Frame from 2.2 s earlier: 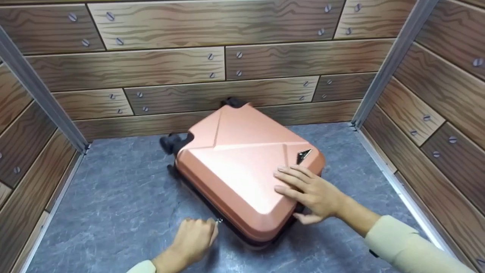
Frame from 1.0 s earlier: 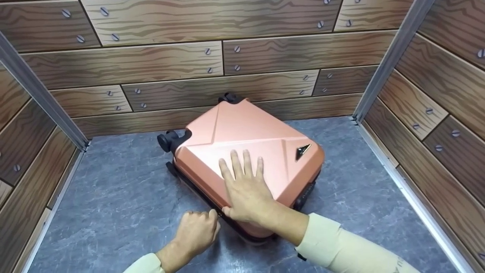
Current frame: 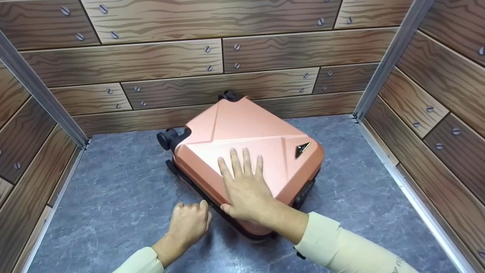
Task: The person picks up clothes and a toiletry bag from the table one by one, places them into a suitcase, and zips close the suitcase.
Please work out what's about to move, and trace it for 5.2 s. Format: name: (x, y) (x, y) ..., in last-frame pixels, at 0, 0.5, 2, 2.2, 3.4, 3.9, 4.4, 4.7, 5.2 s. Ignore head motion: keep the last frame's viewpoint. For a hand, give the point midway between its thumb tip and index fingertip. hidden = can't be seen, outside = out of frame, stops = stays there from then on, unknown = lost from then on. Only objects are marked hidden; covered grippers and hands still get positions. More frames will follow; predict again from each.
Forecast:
left hand: (214, 211) (212, 210) (206, 204) (206, 204) (207, 205) (208, 205) (207, 205) stops

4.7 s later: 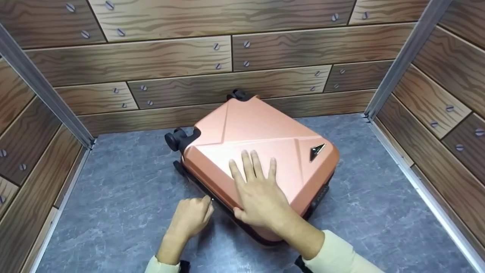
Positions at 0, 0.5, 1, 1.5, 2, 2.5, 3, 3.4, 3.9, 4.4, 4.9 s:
left hand: (217, 207) (216, 205) (211, 202) (208, 199) (206, 199) (202, 194) (201, 190) (198, 187) (193, 180) (191, 171) (190, 174)

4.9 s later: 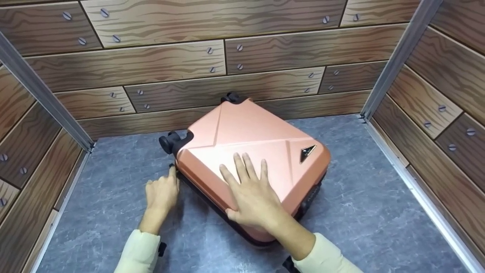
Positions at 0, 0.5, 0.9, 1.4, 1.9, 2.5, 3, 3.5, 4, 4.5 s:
pink hard-shell suitcase: (251, 164) (254, 161) (265, 156) (271, 155) stops
left hand: (185, 176) (191, 199) (221, 221) (233, 222) (233, 220) (235, 219) (235, 219) (231, 221) (226, 219) (223, 220)
right hand: (232, 191) (253, 189) (295, 176) (250, 177) (226, 178) (226, 178) (226, 178) (226, 178) (225, 179) (227, 182)

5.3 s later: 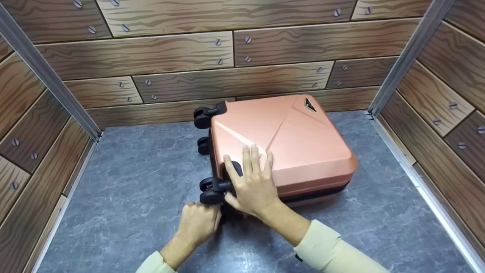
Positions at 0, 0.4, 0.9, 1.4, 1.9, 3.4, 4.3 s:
pink hard-shell suitcase: (277, 150) (277, 151) (277, 154) (276, 156) (275, 161) (276, 164) hidden
left hand: (224, 209) (218, 207) (215, 207) (215, 199) (209, 194) (222, 224) unknown
right hand: (233, 177) (234, 181) (236, 185) (239, 193) (243, 203) (334, 195) unknown

